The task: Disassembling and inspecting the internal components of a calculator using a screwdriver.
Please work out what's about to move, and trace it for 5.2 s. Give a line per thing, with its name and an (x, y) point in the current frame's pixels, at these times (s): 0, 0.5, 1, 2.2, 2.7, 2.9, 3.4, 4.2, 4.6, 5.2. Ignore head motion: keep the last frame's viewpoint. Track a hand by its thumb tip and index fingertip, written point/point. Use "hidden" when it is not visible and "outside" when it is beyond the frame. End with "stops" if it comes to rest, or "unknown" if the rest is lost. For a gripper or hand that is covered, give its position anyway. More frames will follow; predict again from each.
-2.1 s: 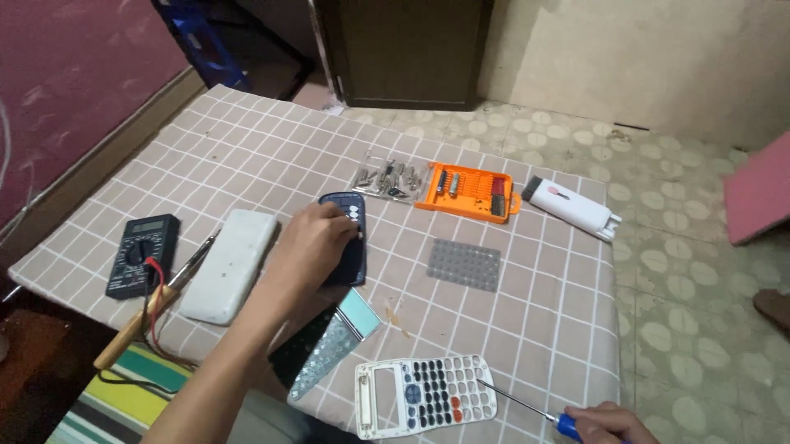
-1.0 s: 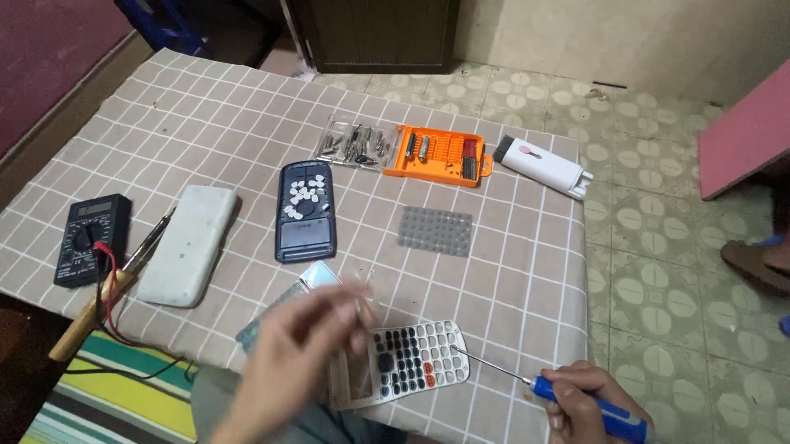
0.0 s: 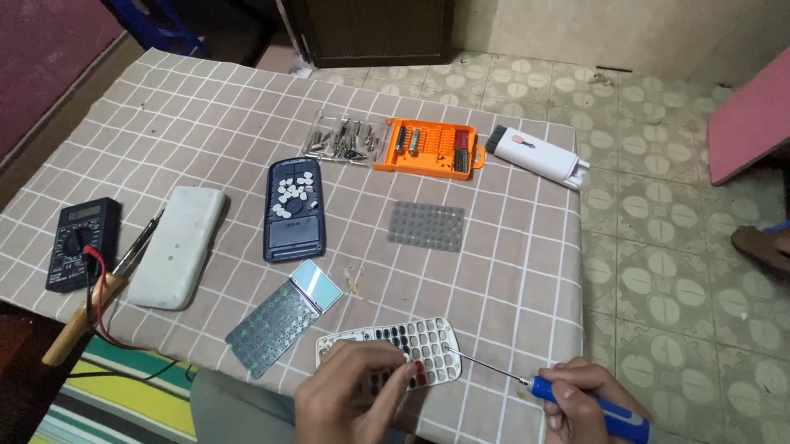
left hand: (413, 372)/(406, 360) (418, 351)/(411, 342) (411, 370)/(417, 340) (297, 255)/(293, 212) (296, 250)/(296, 241) (362, 359)/(355, 339) (381, 391)/(392, 364) (441, 361)/(446, 345) (447, 372)/(445, 340) (287, 274)/(289, 251)
right hand: (566, 387)/(545, 378) (561, 387)/(540, 375) (543, 382)/(553, 401) (567, 380)/(543, 368) (566, 380)/(549, 363) (568, 369)/(550, 369) (569, 370)/(550, 368) (563, 383)/(545, 382) (553, 393)/(522, 387) (554, 384)/(536, 374)

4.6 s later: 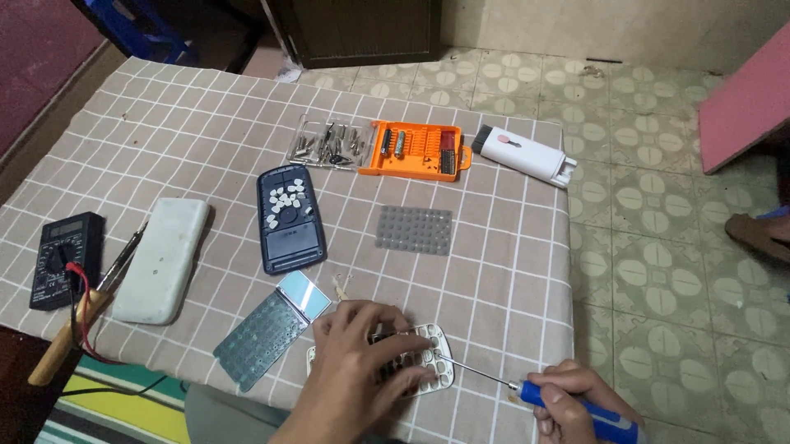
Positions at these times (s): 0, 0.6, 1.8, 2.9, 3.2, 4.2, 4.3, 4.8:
blue-handled screwdriver: (530, 392) (524, 385) (535, 373) (530, 390) (530, 392) (527, 382) (529, 380) (538, 376)
left hand: (431, 377)/(429, 344) (266, 285)/(268, 261) (316, 312)/(336, 290) (423, 346)/(420, 340) (423, 348)/(421, 335) (260, 219)/(262, 208) (266, 217)/(266, 207) (334, 317)/(354, 307)
right hand: (543, 390)/(513, 385) (543, 382)/(525, 372) (552, 369)/(527, 365) (550, 380)/(529, 380) (551, 385)/(530, 379) (549, 375)/(526, 371) (551, 369)/(527, 366) (557, 362)/(536, 365)

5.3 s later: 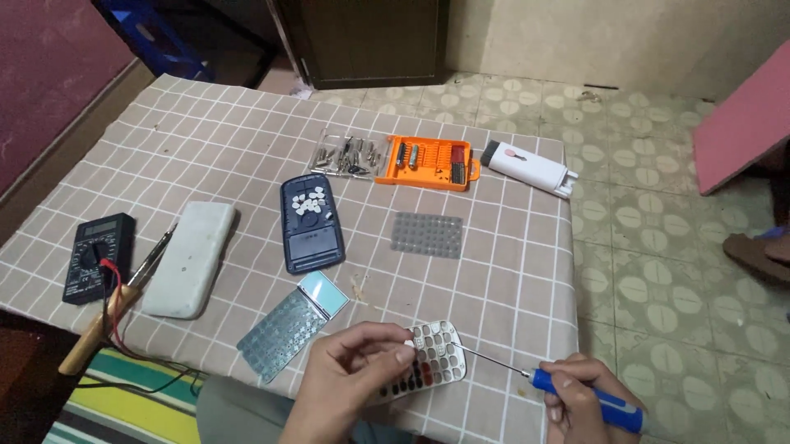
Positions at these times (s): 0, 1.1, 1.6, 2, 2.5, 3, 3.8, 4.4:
blue-handled screwdriver: (542, 380) (529, 388) (521, 392) (525, 391) (513, 385) (511, 376) (519, 392) (543, 388)
white calculator front shell: (417, 360) (406, 356) (388, 353) (385, 353) (388, 357) (389, 358) (391, 361) (405, 363)
left hand: (410, 353)/(413, 340) (408, 400)/(386, 323) (387, 401)/(367, 334) (387, 403)/(359, 333) (387, 405)/(362, 337) (386, 404)/(364, 337) (386, 403)/(363, 336) (286, 241)/(288, 223)
right hand: (559, 373)/(543, 373) (543, 377)/(527, 379) (538, 385)/(529, 383) (541, 382)/(528, 382) (529, 376)/(518, 375) (526, 368)/(513, 368) (535, 385)/(527, 384) (562, 384)/(546, 378)

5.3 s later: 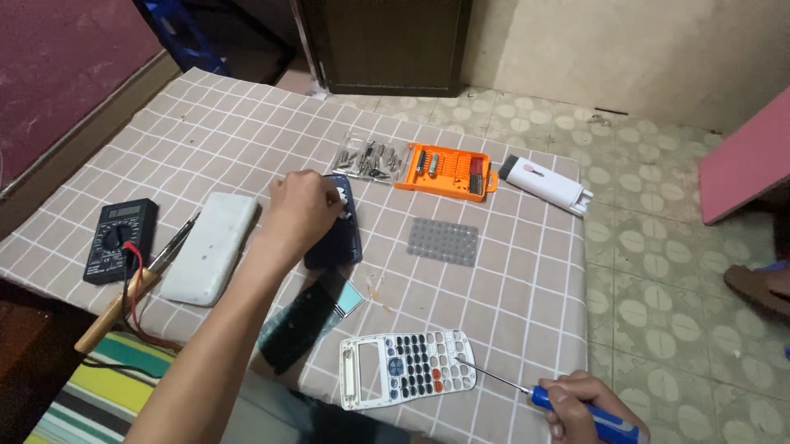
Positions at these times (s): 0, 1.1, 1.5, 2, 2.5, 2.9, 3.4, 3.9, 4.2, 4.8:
blue-handled screwdriver: (541, 396) (542, 397) (543, 396) (543, 393) (543, 396) (543, 394) (504, 377) (510, 384) (520, 386) (522, 389)
small white calculator key: hidden (418, 334) (407, 365) hidden hidden hidden hidden hidden hidden hidden
left hand: (333, 205)/(333, 207) (412, 330)/(417, 334) (399, 357)/(423, 356) (411, 357)/(423, 355) (429, 346)/(438, 332) (433, 344)/(443, 325) (411, 403)/(396, 328) (409, 404)/(393, 329) (325, 256)/(329, 240) (333, 217)/(343, 211)
right hand: (554, 381)/(539, 391) (559, 387)/(542, 390) (560, 383)/(542, 389) (557, 379)/(544, 386) (559, 383)/(542, 388) (560, 387)/(544, 390) (506, 375)/(501, 369) (520, 372)/(508, 369) (530, 374)/(519, 375) (534, 380)/(518, 378)

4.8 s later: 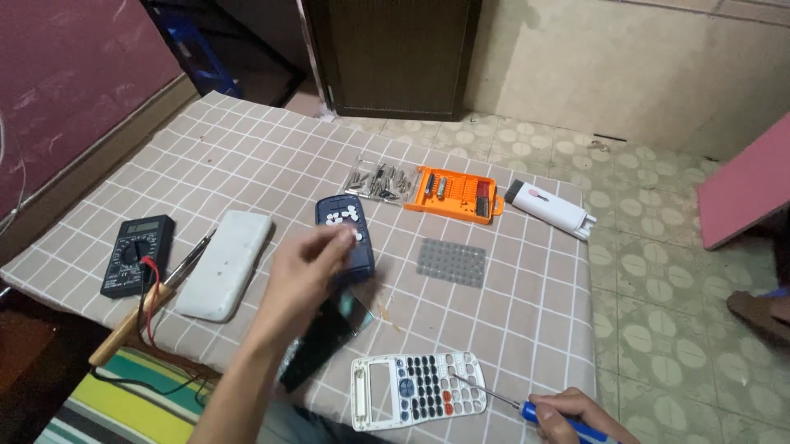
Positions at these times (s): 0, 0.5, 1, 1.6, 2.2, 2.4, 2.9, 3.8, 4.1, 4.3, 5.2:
blue-handled screwdriver: (531, 411) (531, 409) (530, 409) (533, 412) (527, 417) (520, 416) (523, 420) (529, 417) (530, 418) (531, 415) (552, 414)
small white calculator key: hidden (403, 346) (417, 375) hidden hidden hidden hidden hidden hidden hidden hidden
small white calculator key: hidden hidden hidden hidden hidden hidden hidden hidden (367, 235) (375, 288) hidden
left hand: (349, 236)/(357, 231) (395, 346)/(403, 349) (419, 384)/(425, 364) (447, 388)/(450, 375) (415, 426)/(401, 346) (414, 426)/(402, 352) (413, 424)/(401, 353) (357, 237)/(363, 238) (364, 240)/(368, 244) (369, 293)/(388, 294) (449, 384)/(446, 370)
right hand: (543, 402)/(527, 399) (541, 395)/(529, 395) (545, 401)/(529, 402) (546, 404)/(532, 404) (537, 410)/(527, 408) (529, 410)/(519, 405) (532, 407)/(520, 409) (550, 416)/(531, 402) (545, 420)/(528, 408) (542, 413)/(527, 406) (571, 407)/(555, 404)

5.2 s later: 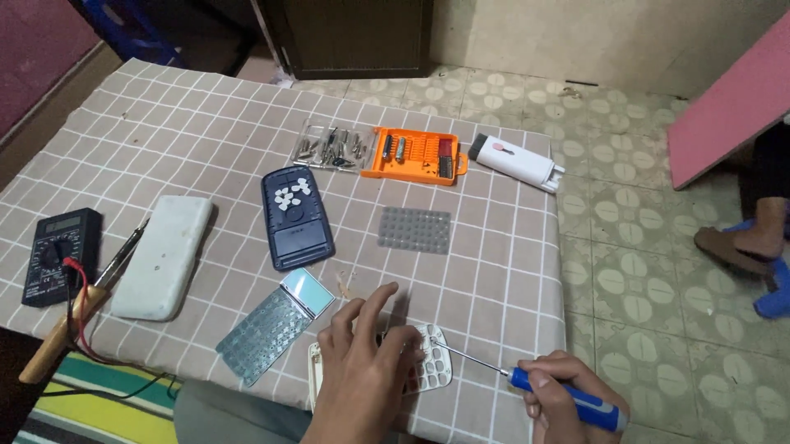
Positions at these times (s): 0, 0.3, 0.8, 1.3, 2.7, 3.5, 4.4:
blue-handled screwdriver: (520, 379) (519, 381) (496, 381) (498, 382) (523, 379) stops
white calculator front shell: (417, 361) (417, 361) (378, 364) (375, 366) (379, 371) stops
left hand: (415, 360)/(410, 345) (424, 384)/(400, 328) (384, 410)/(356, 331) (383, 411)/(354, 334) (381, 408)/(357, 337) (280, 237)/(286, 212) (371, 375)/(378, 361)
right hand: (538, 370)/(523, 368) (533, 372)/(518, 371) (505, 372)/(494, 371) (509, 373)/(498, 372) (537, 368)/(525, 373) (536, 370)/(518, 373) (539, 371)/(525, 371)

